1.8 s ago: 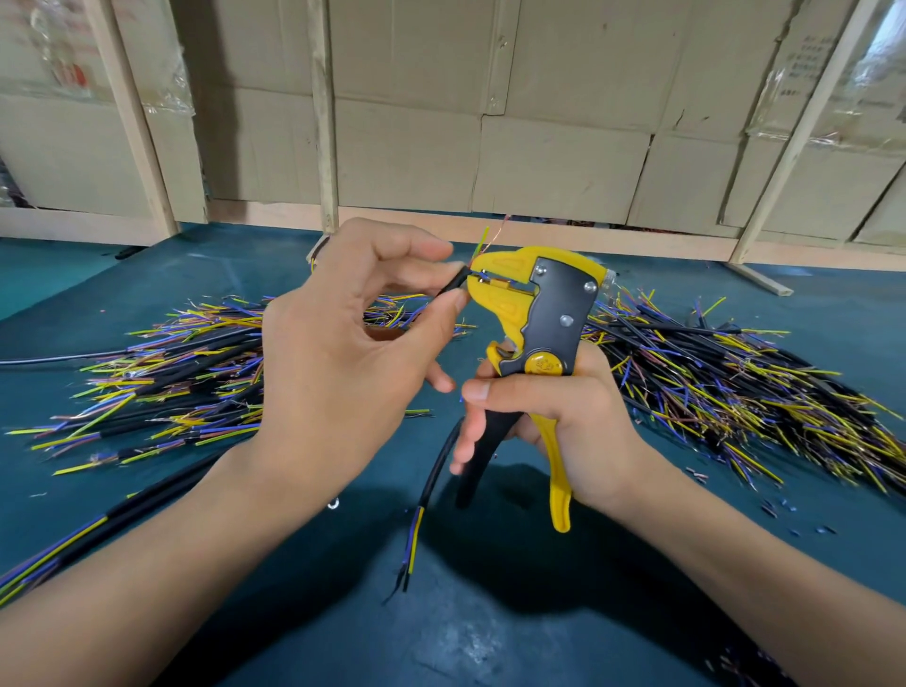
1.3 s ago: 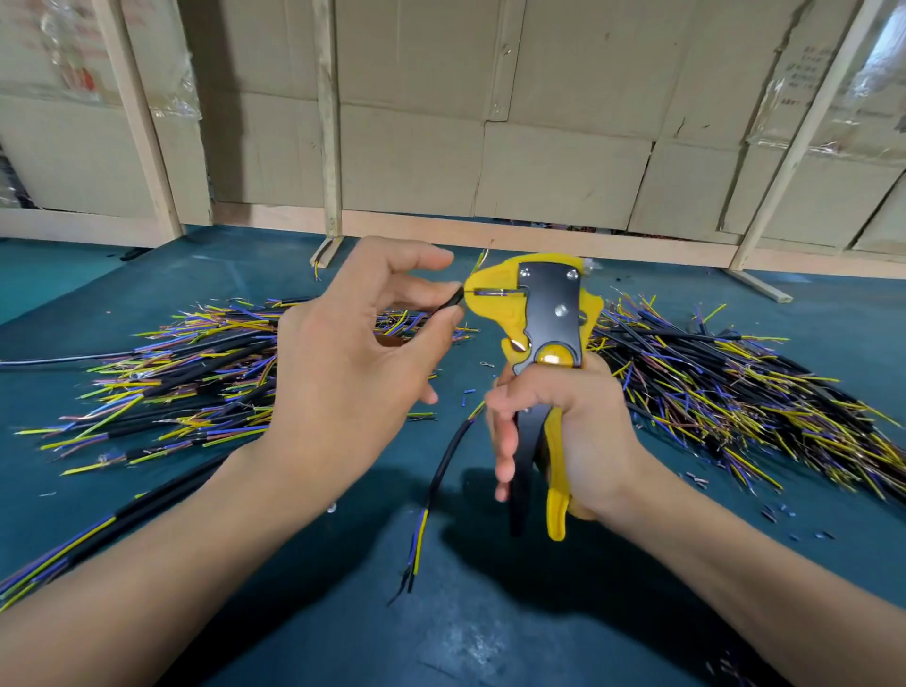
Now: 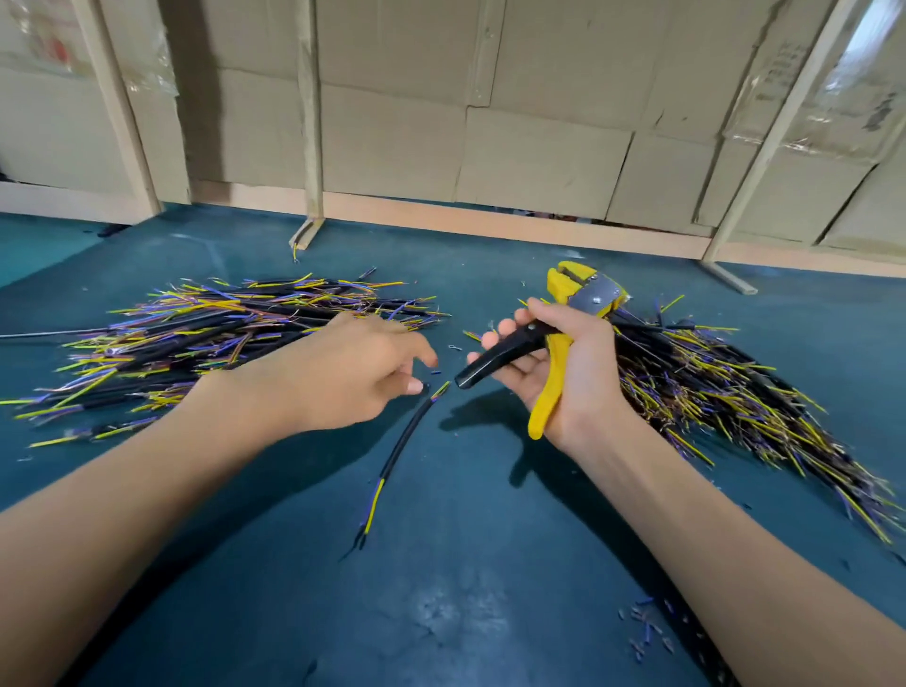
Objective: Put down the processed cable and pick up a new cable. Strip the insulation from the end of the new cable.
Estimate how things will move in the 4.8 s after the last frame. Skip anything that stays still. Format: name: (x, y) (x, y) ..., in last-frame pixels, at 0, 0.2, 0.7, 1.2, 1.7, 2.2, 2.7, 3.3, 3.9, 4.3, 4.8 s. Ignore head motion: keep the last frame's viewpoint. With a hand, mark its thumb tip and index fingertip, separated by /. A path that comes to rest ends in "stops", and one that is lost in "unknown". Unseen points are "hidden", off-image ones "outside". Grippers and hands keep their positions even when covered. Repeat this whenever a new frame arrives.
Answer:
yellow and black wire stripper: (569, 317) (557, 322) (555, 323) (506, 333) (513, 328) (504, 335) (513, 330) (531, 317) (502, 335) stops
short black cable with colored wires: (401, 443) (398, 451) (389, 352) (417, 319) (415, 294) (413, 281) (415, 276) (385, 258) (377, 243) (370, 237) (368, 235)
left hand: (425, 378)/(431, 364) (450, 390)/(418, 391) (436, 307)/(437, 314) (393, 257)/(405, 261) (465, 323)/(454, 342) (436, 303)/(446, 310) (437, 321)/(446, 305) (417, 303)/(429, 286) (412, 287)/(424, 263) (414, 281)/(418, 253) (416, 282)/(418, 254)
right hand: (521, 306)/(512, 321) (505, 321)/(504, 333) (506, 325)/(507, 327) (438, 375)/(452, 358) (435, 365)/(429, 349) (432, 373)/(439, 360) (443, 362)/(451, 346) (470, 320)/(470, 335) (439, 355)/(435, 380) (440, 361)/(439, 384) (442, 364)/(447, 390)

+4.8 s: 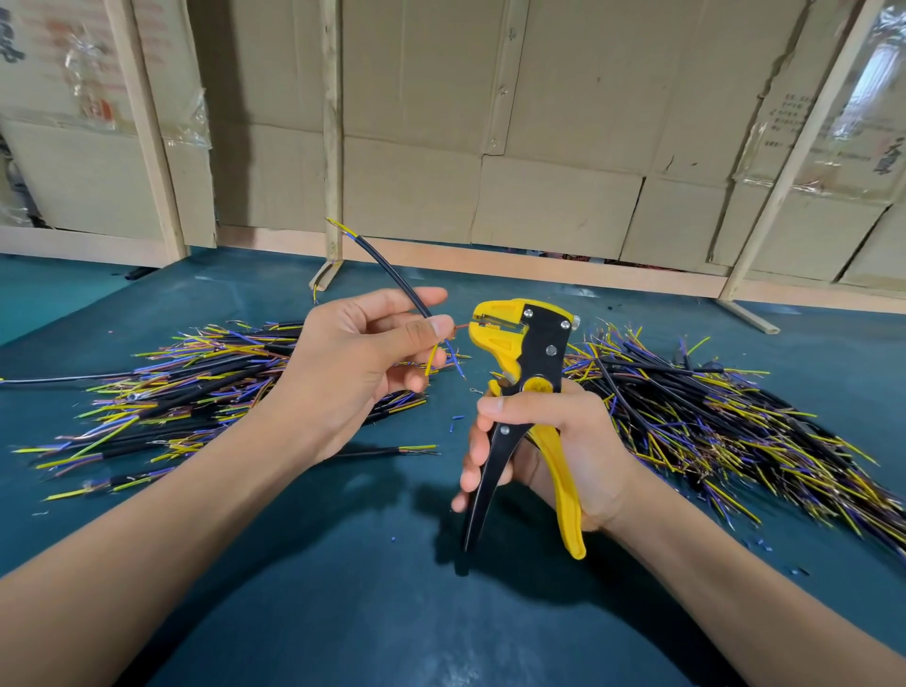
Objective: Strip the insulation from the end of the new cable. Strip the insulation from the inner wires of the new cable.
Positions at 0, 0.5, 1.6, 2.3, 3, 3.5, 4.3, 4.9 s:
yellow and black wire stripper: (535, 387) (533, 389) (527, 390) (524, 397) (532, 395) (532, 387) (594, 371) (518, 397)
short black cable with colored wires: (405, 288) (405, 285) (400, 281) (388, 282) (399, 295) (377, 280) (540, 379) (674, 460)
short black cable with colored wires: (343, 452) (343, 452) (343, 452) (343, 452) (343, 452) (343, 452) (338, 453) (418, 355)
left hand: (444, 329)/(443, 300) (444, 328)/(446, 297) (438, 320)/(435, 293) (427, 288)/(435, 283) (448, 296)/(440, 277) (425, 288)/(420, 274) (409, 440)/(417, 443) (399, 296)/(418, 268)
right hand: (470, 414)/(476, 441) (470, 421)/(477, 444) (474, 411)/(477, 436) (472, 407)/(474, 417) (479, 409)/(480, 416) (471, 386)/(470, 410) (563, 345)/(551, 363) (443, 434)/(453, 427)

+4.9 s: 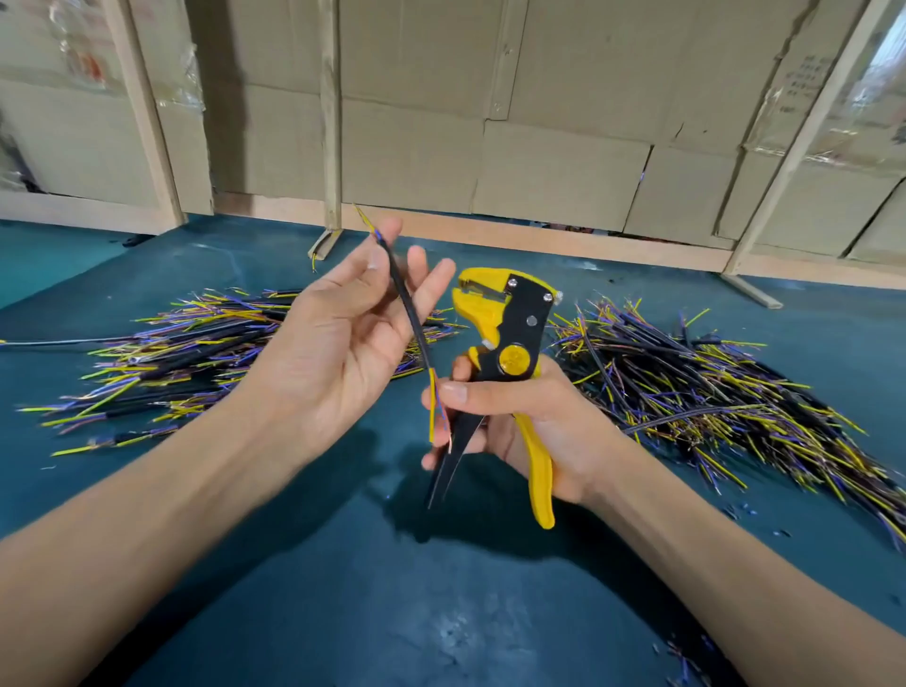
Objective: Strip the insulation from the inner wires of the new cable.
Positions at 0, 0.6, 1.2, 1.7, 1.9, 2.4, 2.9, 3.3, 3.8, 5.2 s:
yellow and black wire stripper: (512, 361) (537, 342) (539, 345) (506, 318) (488, 332) (489, 342) (495, 341) (490, 339) (479, 349) (484, 351)
short black cable with colored wires: (411, 312) (429, 300) (387, 262) (345, 235) (344, 233) (343, 221) (350, 224) (341, 219) (329, 240) (329, 275)
left hand: (396, 259)/(415, 231) (448, 339)/(462, 329) (416, 301)/(433, 288) (386, 272)/(392, 255) (398, 275)/(402, 255) (398, 274)/(403, 248) (401, 279)/(405, 252) (390, 266)/(397, 242) (383, 246)/(387, 250) (403, 271)/(383, 259)
right hand: (437, 397)/(448, 389) (458, 376)/(472, 355) (479, 360)/(483, 371) (486, 311)/(440, 312) (452, 351)/(409, 366) (439, 392)/(425, 394) (447, 397)/(457, 411) (444, 389)/(423, 393) (426, 410)/(417, 405) (430, 415)/(422, 411)

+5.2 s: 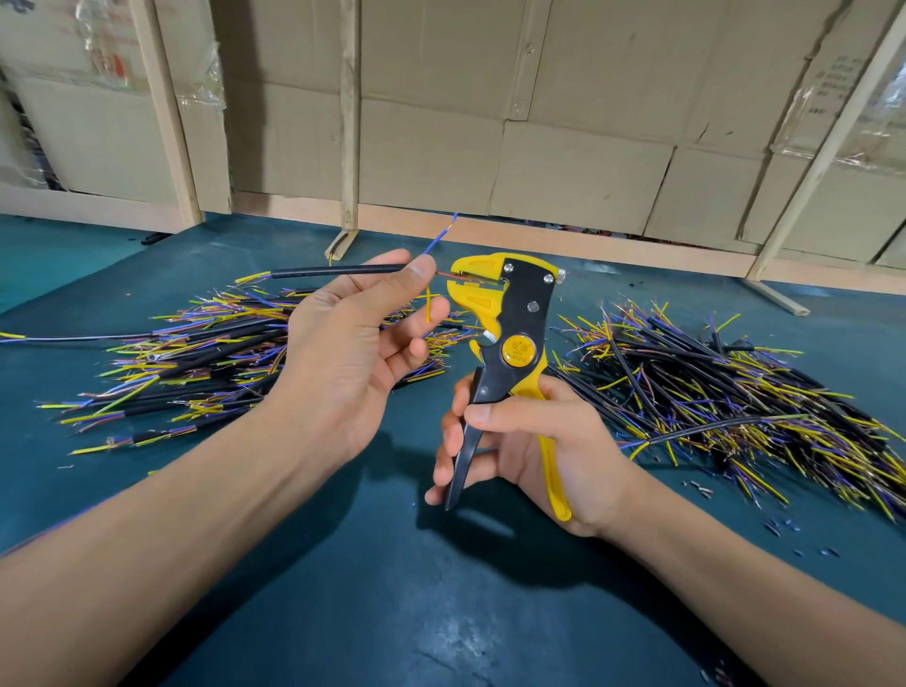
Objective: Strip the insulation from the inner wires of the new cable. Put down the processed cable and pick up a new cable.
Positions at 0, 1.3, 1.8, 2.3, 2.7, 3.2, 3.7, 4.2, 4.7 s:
yellow and black wire stripper: (517, 353) (545, 344) (570, 335) (609, 307) (609, 302) (615, 301) (596, 314) (531, 342) (530, 347)
short black cable with colored wires: hidden hidden (422, 309) (441, 344) (460, 376) (445, 351) (428, 319) (384, 283) (385, 286)
left hand: (433, 268)/(411, 256) (496, 287)/(477, 258) (421, 313)/(434, 300) (467, 336)/(493, 314) (489, 360)/(506, 359) (502, 339)/(503, 348) (476, 297)/(477, 304) (437, 267)/(438, 278) (435, 265)/(438, 282)
right hand: (459, 419)/(450, 415) (490, 356)/(476, 370) (524, 338)/(501, 351) (522, 336)/(529, 323) (521, 339)/(534, 318) (521, 333)/(535, 317) (506, 338)/(515, 334) (478, 382)/(459, 403) (479, 396)/(472, 419)

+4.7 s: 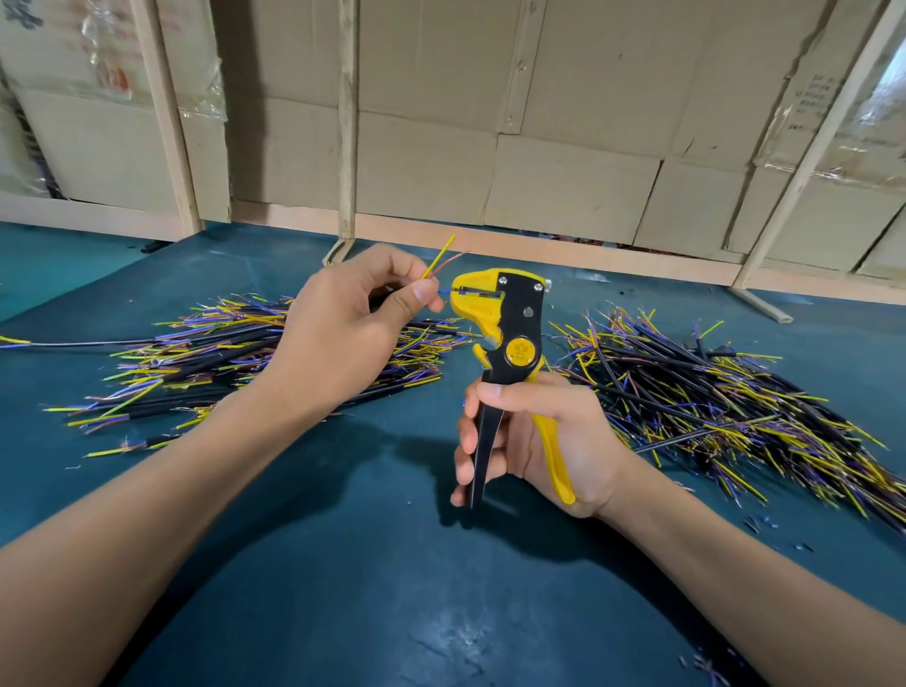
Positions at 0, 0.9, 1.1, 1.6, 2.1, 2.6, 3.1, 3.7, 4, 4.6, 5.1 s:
yellow and black wire stripper: (520, 353) (520, 354) (520, 354) (516, 354) (519, 354) (520, 350) (514, 354) (523, 351) (547, 336) (560, 320) (742, 310)
short black cable with colored wires: (382, 295) (373, 293) (372, 293) (378, 299) (374, 295) (373, 289) (392, 292) (395, 294) (399, 290) (451, 333) (688, 293)
left hand: (430, 274)/(433, 291) (419, 275)/(421, 287) (418, 275)/(421, 287) (426, 283)/(430, 294) (420, 279)/(424, 292) (401, 279)/(405, 274) (401, 281)/(407, 283) (410, 286)/(410, 287) (408, 286)/(413, 284) (445, 334)/(479, 346) (361, 323)/(362, 322)
right hand: (472, 399)/(465, 421) (473, 399)/(465, 424) (473, 400)/(465, 424) (470, 401)/(463, 423) (471, 400)/(464, 424) (474, 397)/(453, 411) (466, 407)/(452, 418) (484, 408)/(482, 422) (499, 364)/(476, 381) (493, 371)/(492, 359) (654, 284)/(659, 293)

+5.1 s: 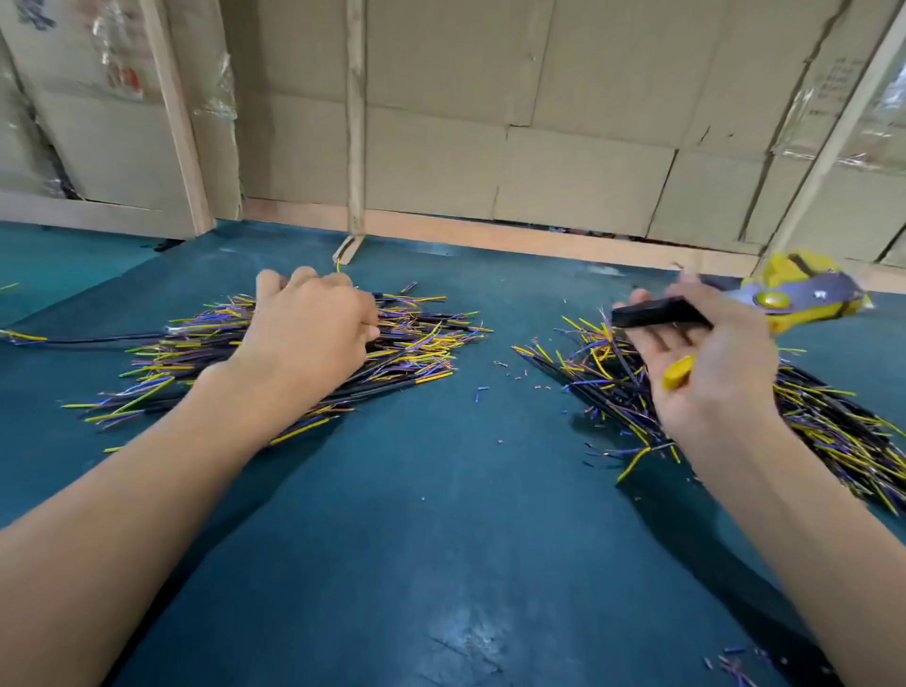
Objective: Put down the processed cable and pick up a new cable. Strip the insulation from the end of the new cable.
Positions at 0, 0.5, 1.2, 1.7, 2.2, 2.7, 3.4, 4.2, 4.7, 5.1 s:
yellow and black wire stripper: (764, 300) (660, 287) (560, 315) (582, 311) (583, 311) (535, 344) (537, 350) (533, 348) (550, 338) (534, 348)
short black cable with colored wires: hidden (442, 293) (425, 279) (451, 278) (432, 254) (407, 227) (413, 223) (381, 247) (375, 242) (367, 240)
left hand: (372, 319)/(373, 318) (442, 289)/(448, 287) (408, 248)/(419, 238) (486, 325)/(489, 291) (465, 308)/(471, 268) (460, 280)/(463, 235) (457, 290)/(462, 248) (432, 271)/(442, 259) (432, 260)/(434, 242) (439, 256)/(437, 243)
right hand: (672, 275)/(677, 284) (576, 305)/(582, 304) (488, 371)/(486, 359) (501, 359)/(508, 341) (516, 354)/(510, 355) (484, 406)/(468, 404) (491, 416)/(487, 420) (478, 409)/(472, 411) (489, 391)/(477, 388) (479, 400)/(470, 399)

